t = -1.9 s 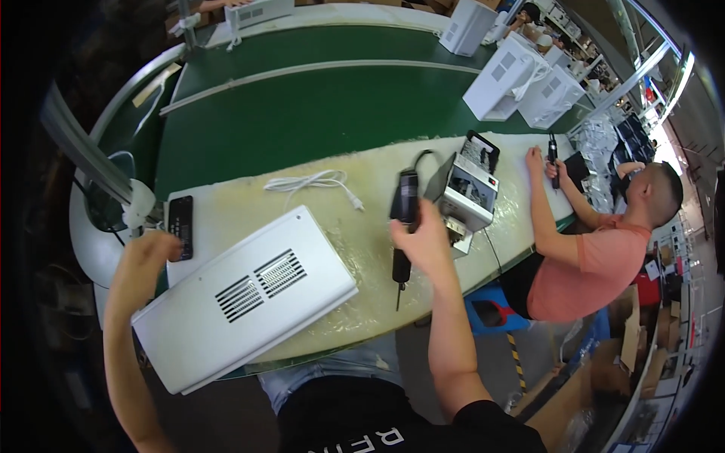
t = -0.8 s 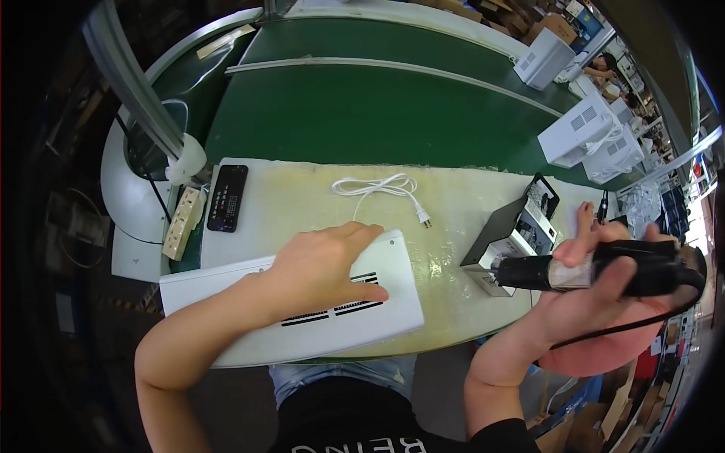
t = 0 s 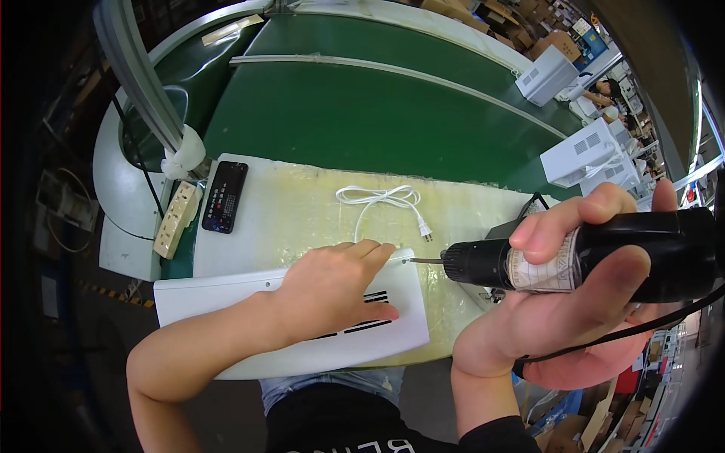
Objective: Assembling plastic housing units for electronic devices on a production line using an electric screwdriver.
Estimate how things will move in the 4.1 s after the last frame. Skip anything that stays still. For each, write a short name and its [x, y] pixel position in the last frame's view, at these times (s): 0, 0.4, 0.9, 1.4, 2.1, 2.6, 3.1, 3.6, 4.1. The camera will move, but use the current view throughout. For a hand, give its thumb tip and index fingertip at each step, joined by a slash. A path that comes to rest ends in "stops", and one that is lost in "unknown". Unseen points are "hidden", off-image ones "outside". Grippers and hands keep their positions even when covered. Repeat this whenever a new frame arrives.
white vented appliance housing with cord: [294, 317] [295, 317] [297, 316] [310, 307] [299, 305] [297, 310] [305, 312] [306, 310] [297, 314]
black electric screwdriver: [578, 258] [560, 247] [565, 232] [579, 306] [575, 302] [561, 314] [368, 334] [188, 288] [194, 261]
left hand: [391, 312]/[386, 250] [390, 312]/[387, 253] [391, 312]/[390, 256] [381, 311]/[386, 246] [272, 312]/[268, 263] [273, 310]/[271, 266] [294, 315]/[282, 269] [296, 315]/[274, 280] [292, 315]/[273, 276]
right hand: [660, 245]/[639, 176] [617, 174]/[633, 166] [564, 231]/[590, 156] [595, 291]/[598, 289] [584, 286]/[593, 287] [586, 301]/[616, 299] unknown

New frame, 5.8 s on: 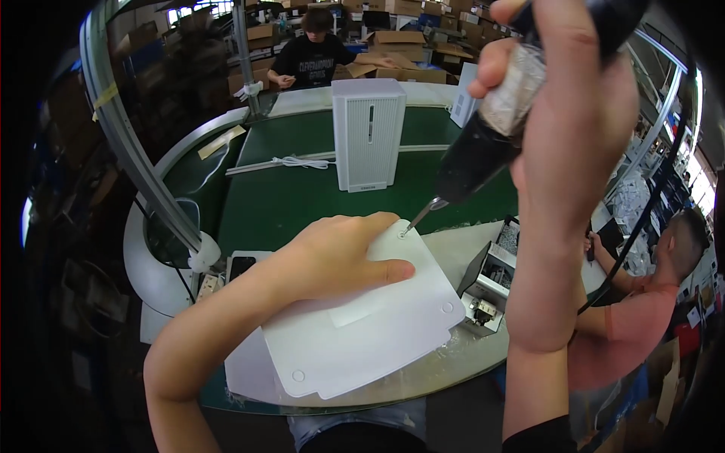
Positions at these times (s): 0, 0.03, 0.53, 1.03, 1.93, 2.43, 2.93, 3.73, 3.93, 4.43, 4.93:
white vented appliance housing with cord: [360, 311] [361, 310] [351, 310] [357, 307] [355, 310] [353, 310] [351, 312] [337, 299] [362, 315] [342, 334] [335, 340]
black electric screwdriver: [521, 91] [513, 83] [436, 83] [611, 228] [621, 291] [195, 101] [174, 132] [582, 294] [552, 300] [549, 292] [400, 241]
left hand: [408, 269]/[390, 233] [408, 270]/[389, 233] [400, 270]/[380, 232] [324, 269]/[318, 242] [276, 300]/[284, 261] [292, 297]/[294, 262] [292, 297]/[294, 262] [249, 295]/[265, 295] [271, 254]/[280, 284] [342, 305]/[332, 285] [327, 326]/[316, 300]
right hand: outside/[540, 2] outside/[524, 0] outside/[435, 5] [629, 184]/[614, 187] unknown

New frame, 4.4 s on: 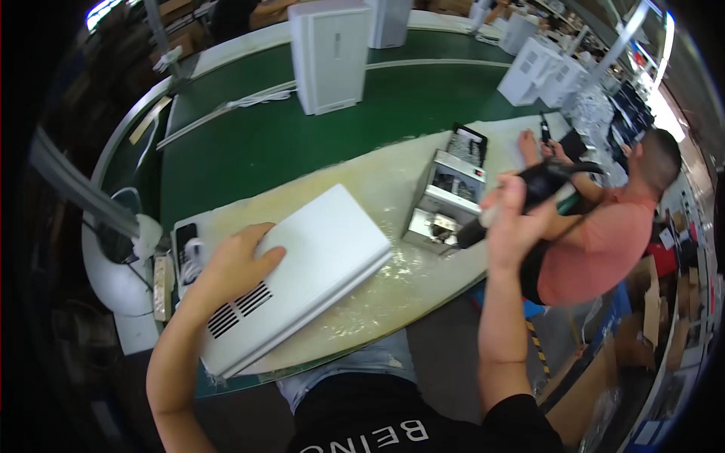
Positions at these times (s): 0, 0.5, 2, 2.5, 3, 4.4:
white vented appliance housing with cord: [289, 281] [283, 289] [287, 285] [302, 273] [290, 287] [298, 276]
black electric screwdriver: [512, 204] [277, 155] [503, 192] [487, 220] [171, 241] [490, 217]
left hand: [280, 248]/[269, 230] [270, 276]/[257, 250] [199, 313]/[183, 290] [223, 306]/[216, 289] [237, 300]/[231, 286] [231, 304]/[226, 286]
right hand: [512, 177]/[525, 169] [248, 117]/[301, 39] [507, 166]/[533, 157] [500, 192]/[529, 177] [111, 251]/[166, 99] [586, 169]/[570, 93]

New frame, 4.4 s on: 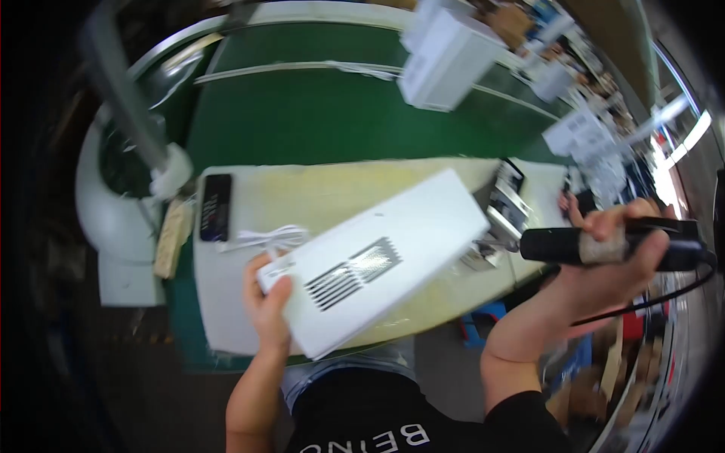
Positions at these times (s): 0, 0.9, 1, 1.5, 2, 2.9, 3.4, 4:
white vented appliance housing with cord: [374, 263] [374, 262] [379, 264] [373, 274] [367, 276] [370, 258] [338, 248] [338, 109]
black electric screwdriver: [606, 247] [577, 254] [580, 251] [299, 202] [231, 208] [464, 288] [452, 292] [450, 290]
left hand: [284, 280]/[276, 257] [275, 285]/[267, 256] [286, 283]/[279, 256] [294, 283]/[289, 258] [294, 283]/[287, 260] [284, 272]/[286, 283] [237, 228]/[235, 228] [339, 36]/[382, 7]
right hand: [666, 236]/[656, 194] [599, 232]/[614, 207] [662, 246]/[647, 182] [251, 221]/[329, 35] [179, 267]/[241, 79] [471, 285]/[454, 272] [464, 288]/[439, 277] [460, 284]/[433, 270]

